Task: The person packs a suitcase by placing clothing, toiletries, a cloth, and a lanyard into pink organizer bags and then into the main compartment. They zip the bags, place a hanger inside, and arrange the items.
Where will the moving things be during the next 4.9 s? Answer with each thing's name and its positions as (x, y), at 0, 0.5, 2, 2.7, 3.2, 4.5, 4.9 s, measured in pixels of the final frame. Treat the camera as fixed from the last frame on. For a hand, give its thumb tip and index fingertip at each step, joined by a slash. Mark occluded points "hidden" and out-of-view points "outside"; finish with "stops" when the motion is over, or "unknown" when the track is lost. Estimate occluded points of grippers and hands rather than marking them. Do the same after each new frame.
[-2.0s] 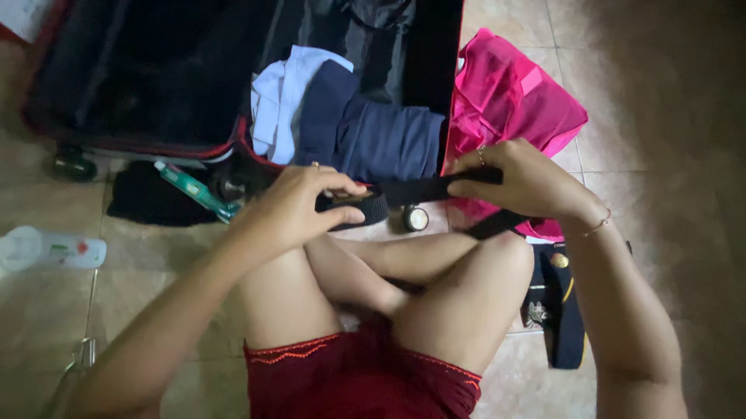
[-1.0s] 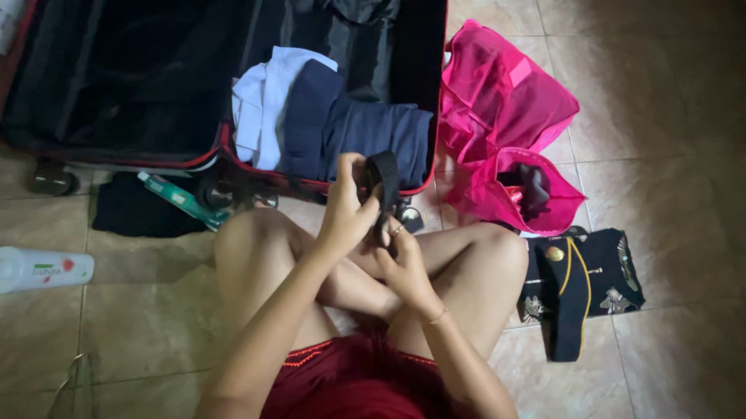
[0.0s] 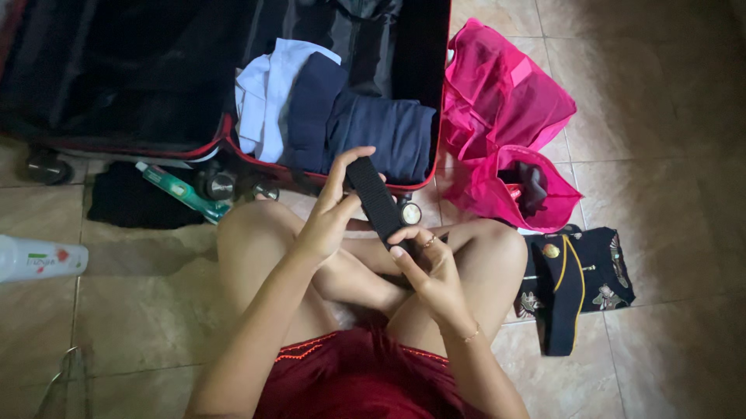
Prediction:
black webbing belt: (374, 200) (384, 218) (409, 187) (510, 217) (555, 274) (587, 292) (567, 295)
grey cloth: (530, 182) (530, 182) (530, 182) (530, 182) (530, 182) (495, 112) (483, 171)
bundle of red lanyard, small bottle and navy cloth: (513, 191) (513, 191) (513, 191) (513, 191) (513, 191) (513, 191) (483, 219)
left hand: (370, 187)/(368, 149) (387, 218)/(396, 193) (403, 193)/(386, 159) (526, 217)/(510, 184) (573, 271)/(574, 238) (511, 152)/(514, 145) (480, 231)/(497, 201)
right hand: (392, 252)/(392, 244) (382, 257)/(404, 232) (425, 224)/(424, 201) (514, 253)/(535, 239) (533, 301)/(553, 287) (575, 301)/(582, 289) (559, 304)/(564, 292)

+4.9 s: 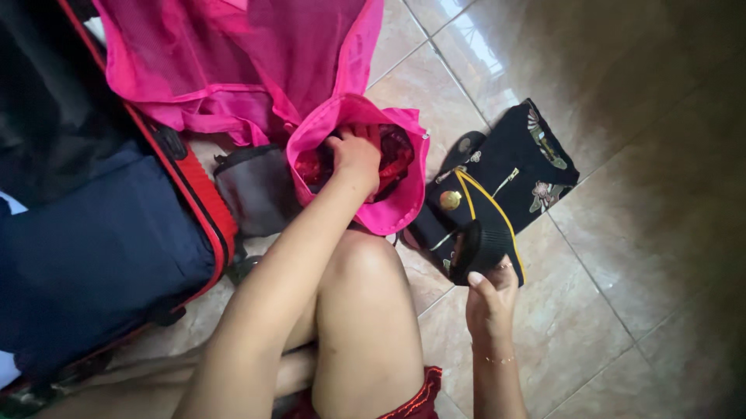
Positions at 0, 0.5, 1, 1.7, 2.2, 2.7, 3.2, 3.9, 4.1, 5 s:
black webbing belt: (481, 249) (476, 248) (473, 246) (497, 226) (452, 201) (482, 193) (485, 187) (484, 206) (475, 202) (483, 209)
bundle of red lanyard, small bottle and navy cloth: (367, 161) (379, 176) (379, 185) (318, 191) (153, 104) (246, 121) (248, 153) stops
left hand: (365, 193)/(364, 135) (359, 201)/(358, 168) (381, 212)/(361, 167) (310, 236)/(315, 162) (186, 142)/(101, 70) (257, 132)/(226, 108) (316, 200)/(291, 175) (383, 166)/(365, 155) (393, 169)/(366, 152) (402, 149)/(400, 155)
right hand: (473, 276)/(478, 241) (466, 276)/(474, 246) (467, 273)/(470, 241) (483, 255)/(492, 215) (447, 234)/(461, 197) (473, 216)/(487, 190) (478, 207)/(492, 189) (479, 225)/(492, 206) (473, 226)/(486, 207) (476, 235)/(492, 212)

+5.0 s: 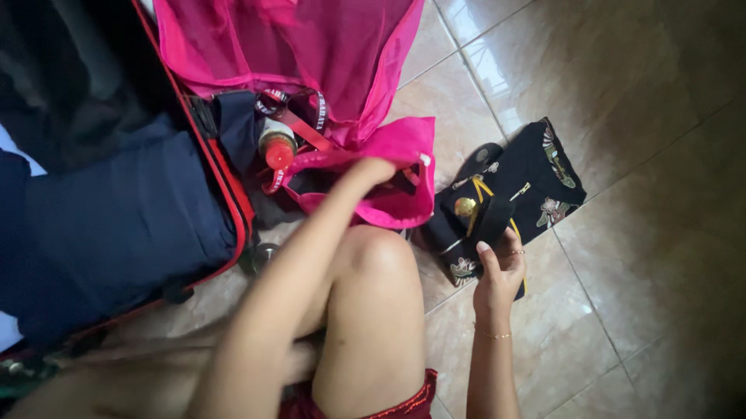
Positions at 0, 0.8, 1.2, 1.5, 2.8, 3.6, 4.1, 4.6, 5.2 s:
black webbing belt: (491, 221) (481, 223) (482, 223) (452, 241) (341, 195) (386, 183) (374, 195) (369, 213) (353, 204)
small pink zip pouch: (379, 175) (381, 184) (381, 184) (381, 184) (398, 155) (419, 130) (421, 143) (416, 157) (407, 167)
black epaulette with gold stripes: hidden (274, 212) (324, 200) (324, 220) hidden hidden hidden hidden hidden
left hand: (416, 154)/(412, 160) (250, 199)/(313, 183) (318, 207)/(308, 182) (355, 260)/(343, 258) (337, 211)/(326, 179) (375, 198)/(376, 165) (359, 212)/(365, 178) (350, 227)/(360, 195) (348, 225)/(351, 187)
right hand: (482, 246)/(499, 225) (473, 248)/(485, 227) (477, 248)/(488, 226) (444, 273)/(467, 242) (416, 154)/(409, 141) (433, 122)/(426, 104) (429, 133)/(421, 120) (437, 152)/(423, 132) (427, 152)/(415, 141)

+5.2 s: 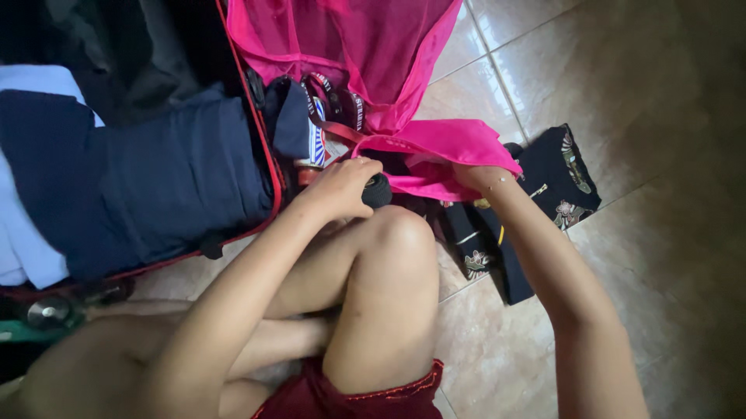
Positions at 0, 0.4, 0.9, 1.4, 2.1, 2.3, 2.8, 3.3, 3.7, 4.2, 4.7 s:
black webbing belt: (375, 191) (376, 190) (371, 206) (379, 204) (379, 203) (378, 201) (367, 186) (379, 249) (399, 246) (430, 140) (467, 132)
small pink zip pouch: (434, 158) (438, 148) (441, 140) (447, 153) (448, 152) (450, 150) (430, 155) (430, 155) (430, 155) (436, 148) (453, 145)
black epaulette with gold stripes: hidden hidden (388, 155) (413, 153) (450, 302) stops
black name tag in clear wrapper: hidden (456, 226) (445, 256) stops
small white tag: hidden (418, 167) (418, 167) (418, 167) (418, 167) (418, 167) (434, 156) (445, 293) hidden hidden hidden
left hand: (369, 211)/(375, 174) (369, 209)/(382, 165) (363, 206)/(379, 185) (372, 210)/(387, 182) (373, 207)/(388, 181) (373, 209)/(387, 180) (372, 202)/(377, 169) (415, 271)/(393, 233) (430, 268)/(409, 226) (385, 151)/(360, 113) (406, 146)/(421, 138)
right hand: (450, 150)/(439, 138) (454, 242)/(453, 228) (404, 163)/(414, 130) (404, 171)/(413, 143) (454, 276)/(464, 251) (440, 175)/(430, 162) (446, 170)/(452, 166) (457, 279)/(472, 251) (408, 283)/(419, 220) (425, 163)/(439, 115) (456, 143)/(478, 128)

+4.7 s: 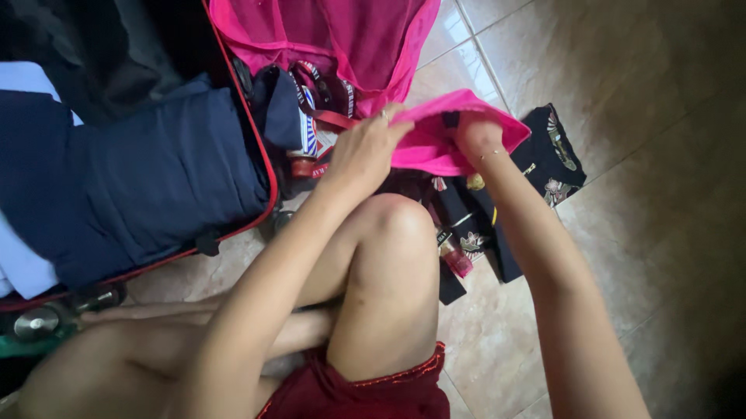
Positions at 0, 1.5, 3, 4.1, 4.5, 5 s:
black webbing belt: (455, 120) (459, 154) stops
small pink zip pouch: (443, 134) (436, 163) stops
black epaulette with gold stripes: hidden hidden (371, 323) (365, 332) (404, 355) (492, 289)
black epaulette with gold stripes: (450, 283) (450, 283) (428, 302) (386, 333) (405, 354) (490, 288)
left hand: (396, 137)/(411, 128) (280, 246)/(277, 252) (358, 304)/(366, 279) (368, 310)/(368, 279) (398, 335)/(387, 300) (390, 258)/(392, 244)
right hand: (444, 132)/(465, 115) (327, 170)/(329, 163) (422, 311)/(436, 297) (438, 328)/(450, 298) (416, 341)/(429, 294) (489, 287)/(504, 270)

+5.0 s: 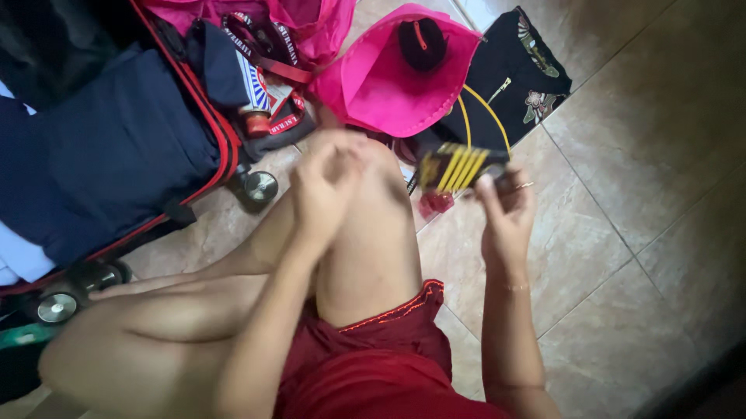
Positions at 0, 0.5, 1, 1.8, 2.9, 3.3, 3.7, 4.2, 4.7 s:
black epaulette with gold stripes: (464, 169) (409, 77) (346, 73) (345, 76) (345, 76) (345, 76) (345, 76) hidden hidden
black epaulette with gold stripes: (464, 172) (408, 81) (346, 76) (345, 79) (345, 79) (345, 79) (345, 79) hidden hidden
black side cap with gold trim: (480, 128) (480, 128) (480, 128) (456, 166) (431, 224) (423, 206) (466, 169) (374, 59) (368, 48)
left hand: (360, 158)/(360, 144) (337, 75)/(328, 35) (334, 51)/(334, 18) (418, 170)/(422, 148) (419, 197)/(413, 155) (428, 218)/(420, 183) (452, 171)/(431, 124) (363, 101)/(353, 86) (367, 105)/(355, 86)
right hand: (472, 184)/(486, 166) (421, 86)/(433, 85) (357, 64)/(365, 50) (471, 161)/(480, 158) (437, 238)/(489, 160) (430, 212)/(472, 166) (453, 185)/(475, 149) (401, 59)/(392, 35) (387, 53)/(384, 30)

